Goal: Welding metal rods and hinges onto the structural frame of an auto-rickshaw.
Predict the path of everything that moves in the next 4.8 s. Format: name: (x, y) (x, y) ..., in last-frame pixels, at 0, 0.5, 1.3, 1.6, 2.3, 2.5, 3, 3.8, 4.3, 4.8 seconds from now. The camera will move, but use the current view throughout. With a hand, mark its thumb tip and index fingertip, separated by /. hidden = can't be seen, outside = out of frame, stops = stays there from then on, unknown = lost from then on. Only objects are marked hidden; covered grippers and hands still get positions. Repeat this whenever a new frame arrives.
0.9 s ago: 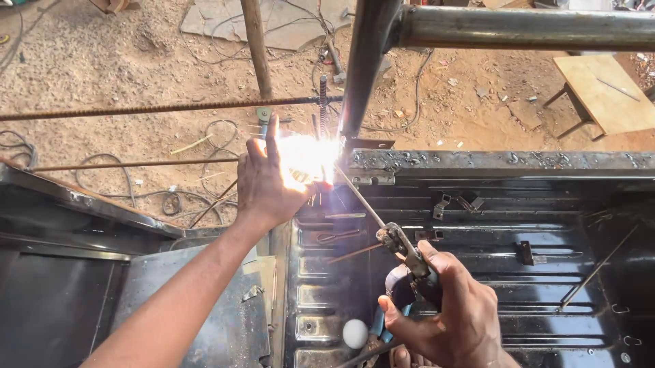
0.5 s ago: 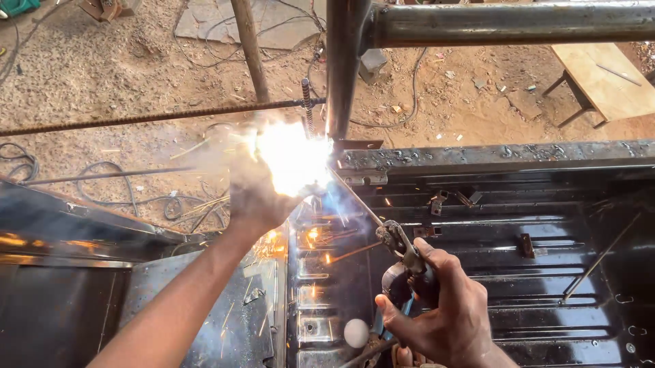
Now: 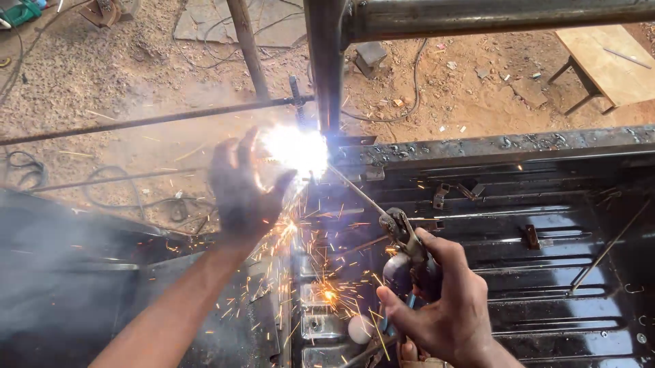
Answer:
welding electrode holder with rod: (416, 257) (419, 281) (400, 262) (398, 262) (396, 270) (395, 266) (395, 263) (398, 268) (392, 259) (391, 255)
left hand: (303, 178)/(245, 124) (172, 105)/(181, 131) (176, 102)/(181, 137) stops
right hand: (386, 292)/(425, 237) (389, 310)/(415, 260) (370, 281)/(397, 244) (366, 280)/(397, 244) (366, 287)/(397, 245) (364, 285)/(395, 243) (363, 283)/(393, 241) (368, 287)/(396, 244) (364, 277)/(395, 238) (362, 274)/(393, 235)

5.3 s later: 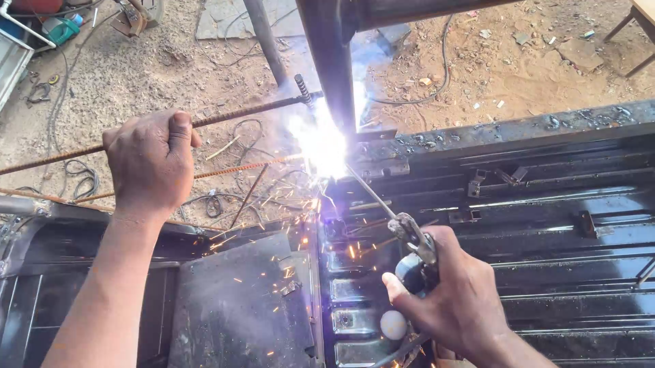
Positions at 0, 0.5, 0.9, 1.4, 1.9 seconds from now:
welding electrode holder with rod: (417, 256) (459, 332) (493, 342) outside outside
left hand: (183, 112)/(194, 147) (205, 110)/(206, 121) (233, 116)/(236, 125) (243, 142)/(246, 138) (382, 251)/(384, 245)
right hand: (386, 280)/(417, 233) (436, 351)/(451, 306) (464, 359)/(482, 310) outside/(624, 359) outside

